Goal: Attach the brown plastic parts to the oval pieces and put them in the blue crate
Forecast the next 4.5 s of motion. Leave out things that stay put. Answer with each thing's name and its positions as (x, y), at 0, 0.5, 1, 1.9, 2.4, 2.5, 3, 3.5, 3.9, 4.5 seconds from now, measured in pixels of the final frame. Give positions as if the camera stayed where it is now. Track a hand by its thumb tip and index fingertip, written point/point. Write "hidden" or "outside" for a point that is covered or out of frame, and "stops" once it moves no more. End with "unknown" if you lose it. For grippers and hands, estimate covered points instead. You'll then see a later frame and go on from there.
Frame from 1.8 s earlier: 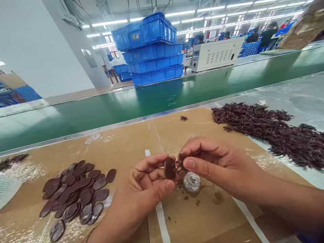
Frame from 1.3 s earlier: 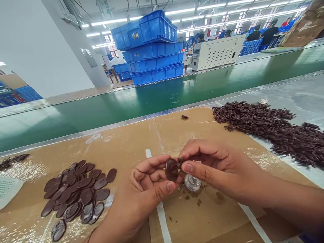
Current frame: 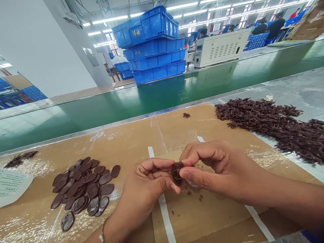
left hand: (184, 180)/(174, 167) (182, 177)/(175, 165) (186, 186)/(176, 169) (188, 190)/(177, 168) (187, 191)/(177, 168) (188, 190)/(178, 169) (187, 186)/(177, 168) (189, 185)/(177, 167) (189, 183)/(177, 167) (191, 190)/(177, 169)

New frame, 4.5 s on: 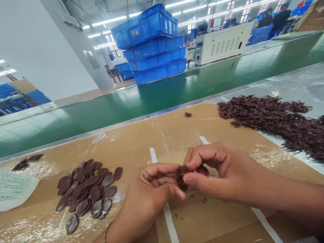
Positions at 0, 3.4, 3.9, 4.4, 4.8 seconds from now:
right hand: (183, 181)/(190, 184) outside outside (228, 123)/(233, 125) (225, 113)/(226, 112)

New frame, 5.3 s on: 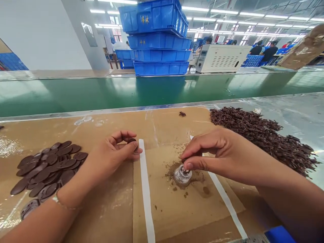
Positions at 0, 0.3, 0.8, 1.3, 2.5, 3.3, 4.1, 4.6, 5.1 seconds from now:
brown oval piece: (130, 140) (131, 140) (135, 138) (136, 138) (178, 157) (176, 162) (175, 164) (173, 168) (173, 174)
brown plastic figure part: (184, 167) (181, 166) (182, 166) (186, 164) (199, 146) (183, 156) (180, 159) (178, 162) (176, 165)
left hand: (142, 140)/(137, 139) (142, 141)/(138, 136) (143, 143)/(138, 130) (143, 144)/(137, 131) (191, 170)/(178, 146) (192, 173)/(178, 150) (187, 172)/(177, 153) (178, 165)/(169, 157) (177, 169)/(166, 162)
right hand: (183, 168)/(182, 167) (178, 169)/(178, 171) (179, 170)/(179, 172) (186, 168)/(186, 170) (194, 141)/(197, 137) (183, 158)/(181, 156) (178, 163)/(180, 163) (172, 163)/(176, 163) (170, 170)/(181, 171)

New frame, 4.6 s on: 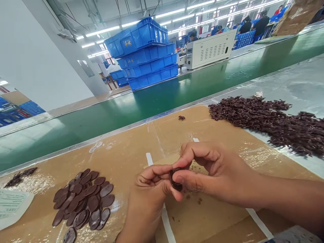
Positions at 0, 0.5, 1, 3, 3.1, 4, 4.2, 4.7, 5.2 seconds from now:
brown oval piece: (176, 180) (176, 187) (176, 185) (174, 186) (175, 185) (176, 187) stops
right hand: (172, 178)/(177, 176) (171, 185)/(182, 183) (172, 184)/(168, 173) (169, 187)/(156, 155) (170, 183)/(157, 157) (172, 182)/(159, 156) (173, 183)/(159, 157) (173, 183)/(158, 156) (172, 182)/(159, 153)

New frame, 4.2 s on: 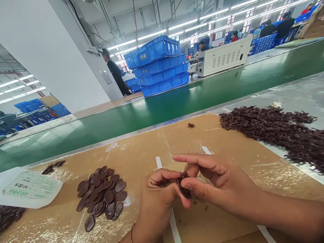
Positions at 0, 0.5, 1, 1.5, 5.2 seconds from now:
brown oval piece: (184, 188) (184, 188) (185, 188) (184, 175) hidden
left hand: (188, 180)/(180, 177) (189, 181)/(179, 178) (192, 183)/(181, 178) (192, 185)/(182, 163) (155, 157)/(151, 153)
right hand: (182, 183)/(170, 160) (181, 184)/(169, 159) (181, 183)/(170, 157) (194, 168)/(181, 150) (224, 125)/(224, 122)

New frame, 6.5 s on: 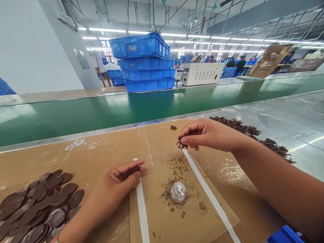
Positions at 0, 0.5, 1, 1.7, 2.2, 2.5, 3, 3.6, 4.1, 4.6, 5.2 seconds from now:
brown oval piece: (133, 171) (133, 169) (135, 166) (137, 163) (138, 161) (142, 162) (166, 178) (159, 175) (152, 178) (157, 175) (159, 177)
brown plastic figure part: (182, 143) (179, 185) (176, 187) (178, 187) (180, 183) (186, 172) (178, 166) (177, 159) (176, 164) (171, 168) (164, 175)
left hand: (143, 170)/(144, 163) (143, 164)/(142, 159) (144, 166)/(140, 161) (145, 168)/(142, 155) (145, 167)/(141, 153) (150, 166)/(145, 152) (173, 185)/(166, 165) (162, 176)/(161, 165) (160, 173)/(155, 169) (166, 187)/(159, 160) (165, 188)/(161, 163)
right hand: (181, 142)/(181, 144) (176, 185)/(177, 184) (176, 191)/(178, 192) (182, 192)/(181, 195) (181, 188)/(181, 189) (178, 166)/(181, 169) (174, 159)/(173, 160) (177, 155)/(175, 153) (178, 158)/(174, 156) (170, 164)/(167, 163) (169, 175)/(161, 174)

